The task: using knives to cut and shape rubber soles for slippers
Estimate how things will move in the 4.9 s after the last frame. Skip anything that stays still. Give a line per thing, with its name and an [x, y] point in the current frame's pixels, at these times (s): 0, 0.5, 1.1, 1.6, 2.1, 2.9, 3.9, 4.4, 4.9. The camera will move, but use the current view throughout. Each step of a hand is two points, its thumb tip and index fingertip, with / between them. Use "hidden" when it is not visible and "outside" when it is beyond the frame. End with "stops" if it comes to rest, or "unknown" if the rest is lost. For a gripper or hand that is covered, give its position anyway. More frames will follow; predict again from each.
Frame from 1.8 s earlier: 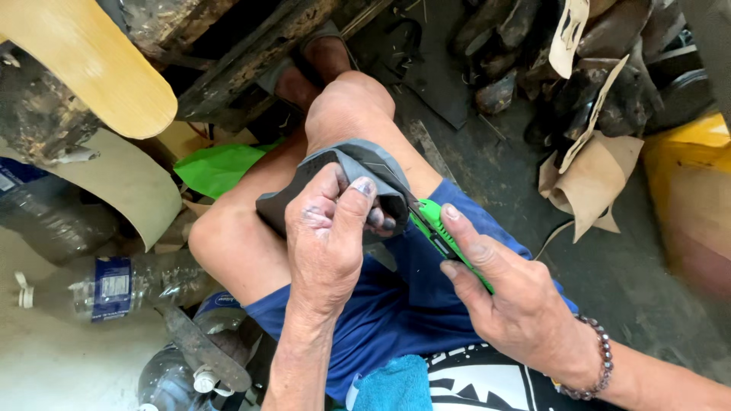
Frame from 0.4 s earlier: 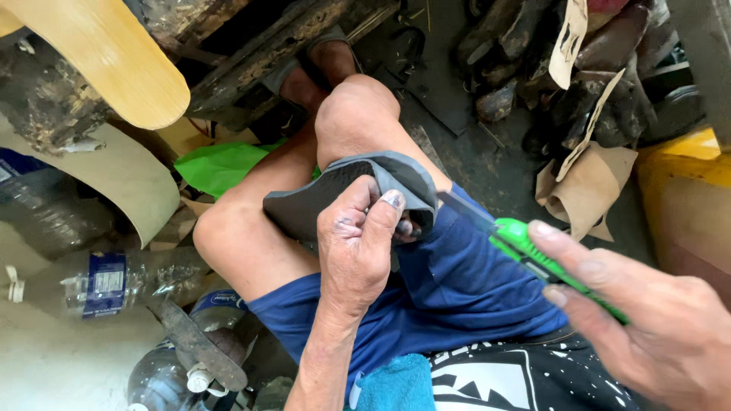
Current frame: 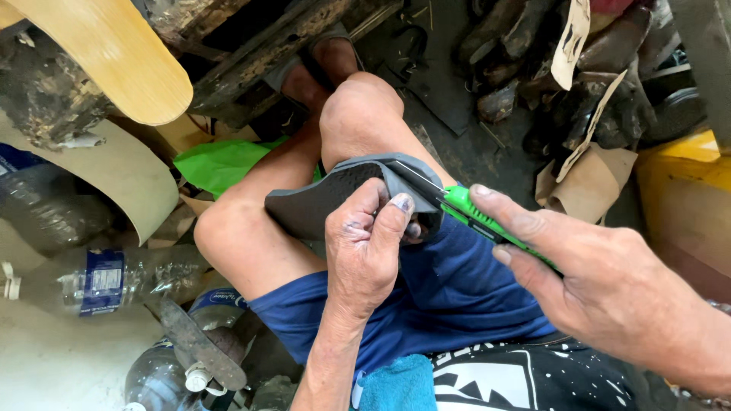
black and gray rubber sole: [349, 200] [356, 211] [360, 195] [402, 183] [399, 193] [383, 200] [348, 204] [353, 203] [357, 203]
green utility knife: [489, 224] [516, 239] [531, 229] [578, 148] [587, 157] [523, 189] [459, 246] [482, 260] [492, 265]
left hand: [401, 197]/[401, 227] [417, 208]/[410, 239] [397, 170]/[405, 201] [357, 138]/[379, 159] [349, 135]/[369, 165] [292, 108]/[333, 117] [268, 128]/[303, 142] stops
right hand: [507, 263]/[482, 190] [545, 281]/[511, 209] [550, 268]/[518, 195] [629, 187]/[650, 111] [461, 162]/[480, 122] [417, 204]/[424, 156] [402, 238]/[407, 204] [422, 249]/[431, 217] [433, 252]/[440, 225]

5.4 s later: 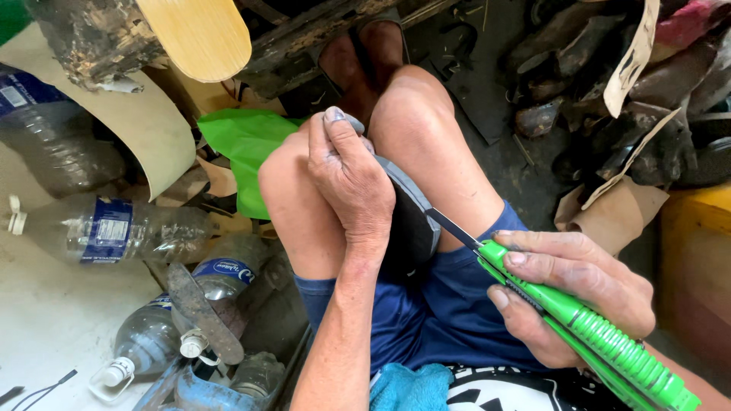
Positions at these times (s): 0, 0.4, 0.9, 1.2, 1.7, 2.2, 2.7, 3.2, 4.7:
black and gray rubber sole: [400, 207] [400, 206] [401, 206] [401, 207] [399, 208] [397, 208] [396, 208] [397, 208] [403, 223]
green utility knife: [560, 312] [562, 316] [564, 322] [587, 333] [557, 278] [555, 273] [546, 287] [550, 302] [606, 240]
left hand: [328, 116]/[357, 137] [329, 116]/[356, 137] [330, 117]/[356, 137] [328, 119]/[357, 136] [323, 118]/[353, 132] [321, 118]/[352, 132] [322, 118]/[352, 135] [324, 120]/[353, 136] [342, 118]/[319, 186]
right hand: [492, 283]/[509, 261] [497, 292]/[515, 267] [501, 299]/[518, 275] [519, 315]/[534, 285] [487, 257]/[500, 229] [485, 252]/[498, 227] [475, 263]/[494, 233] [485, 280]/[502, 251] [484, 220]/[507, 168]

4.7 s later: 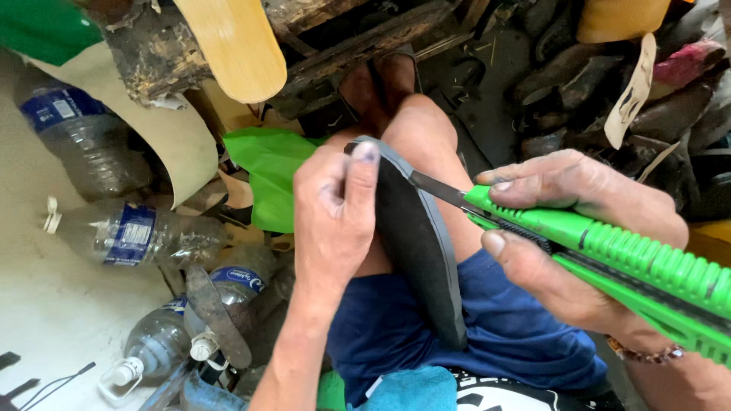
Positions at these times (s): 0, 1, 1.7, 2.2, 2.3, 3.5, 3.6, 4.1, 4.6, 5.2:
green utility knife: [583, 256] [560, 278] [551, 292] [553, 305] [554, 308] [562, 332] [561, 335] [562, 344] [560, 353] [620, 325]
left hand: [369, 149]/[345, 204] [395, 176]/[383, 204] [390, 185]/[384, 211] [392, 186]/[384, 213] [392, 187]/[384, 213] [391, 187]/[382, 214] [390, 187]/[384, 214] [389, 187]/[383, 215] [390, 188]/[384, 216] [386, 181]/[386, 206]
right hand: [484, 236]/[504, 195] [474, 257]/[491, 221] [475, 267]/[491, 234] [484, 280]/[503, 247] [484, 281]/[503, 250] [504, 313]/[522, 285] [504, 320]/[523, 288] [512, 331]/[530, 304] [511, 342]/[525, 319] [570, 332]/[586, 283]

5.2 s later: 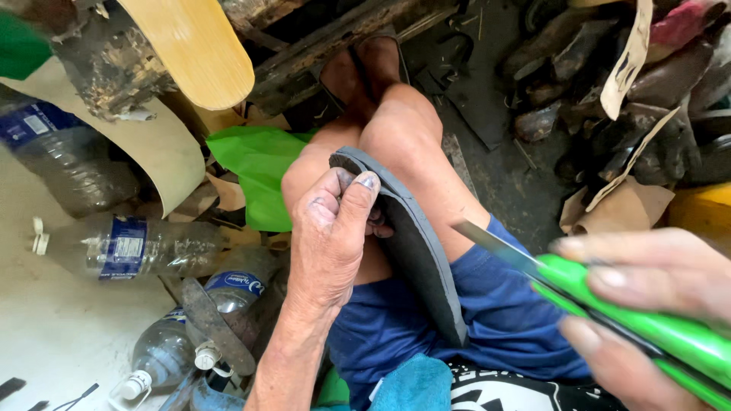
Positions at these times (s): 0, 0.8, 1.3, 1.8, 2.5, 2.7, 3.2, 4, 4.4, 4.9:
green utility knife: [628, 320] [547, 272] [557, 292] [563, 315] [563, 337] [561, 343] [560, 353] [560, 368] [562, 372] [626, 318]
left hand: [369, 177]/[372, 202] [371, 175]/[370, 203] [380, 183]/[373, 213] [379, 183]/[373, 212] [378, 184]/[373, 214] [377, 186]/[373, 214] [377, 184]/[375, 211] [378, 184]/[376, 208] [377, 179]/[375, 206] [401, 189]/[384, 203]
right hand: [574, 328]/[590, 276] [458, 250]/[474, 213] [481, 269]/[497, 235] [493, 292]/[510, 262] [509, 321]/[526, 292] [505, 330]/[525, 302] [508, 344]/[529, 321] [514, 359]/[532, 337] [516, 361]/[531, 341] [561, 309]/[585, 267]

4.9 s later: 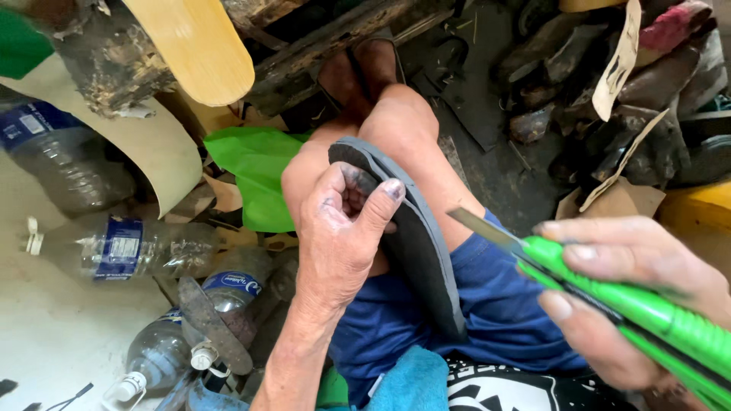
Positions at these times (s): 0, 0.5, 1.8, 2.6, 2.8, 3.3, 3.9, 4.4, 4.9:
green utility knife: [611, 303] [527, 236] [552, 300] [559, 336] [557, 341] [554, 355] [606, 265] [533, 233] [500, 232]
left hand: [394, 183]/[378, 198] [385, 187]/[373, 202] [393, 192]/[378, 210] [391, 194]/[378, 207] [390, 195]/[379, 207] [392, 197]/[380, 208] [416, 198]/[378, 213] [397, 204]/[379, 241] [397, 203]/[387, 235]
right hand: [550, 297]/[571, 254] [454, 222]/[466, 180] [482, 277]/[499, 248] [502, 315]/[518, 294] [505, 325]/[521, 301] [510, 348]/[526, 325] [534, 248]/[555, 207] [457, 219]/[473, 181] [425, 215]/[442, 184]

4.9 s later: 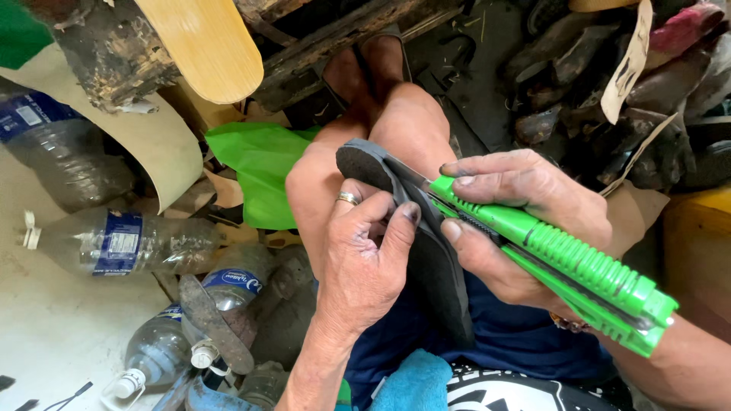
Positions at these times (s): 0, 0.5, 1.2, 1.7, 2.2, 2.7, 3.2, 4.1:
green utility knife: [525, 241] [534, 266] [551, 305] [556, 328] [558, 349] [557, 365] [566, 358] [543, 251]
left hand: [412, 206]/[401, 238] [415, 213]/[400, 247] [415, 216]/[407, 247] [411, 217]/[392, 254] [409, 217]/[390, 256] [407, 219]/[386, 254] [450, 233]/[409, 256] [420, 223]/[399, 259]
right hand: [445, 221]/[464, 189] [458, 239]/[476, 213] [481, 278]/[498, 251] [495, 303]/[514, 277] [504, 332]/[523, 310] [509, 353]/[529, 335] [514, 343]/[533, 322] [462, 228]/[484, 201]

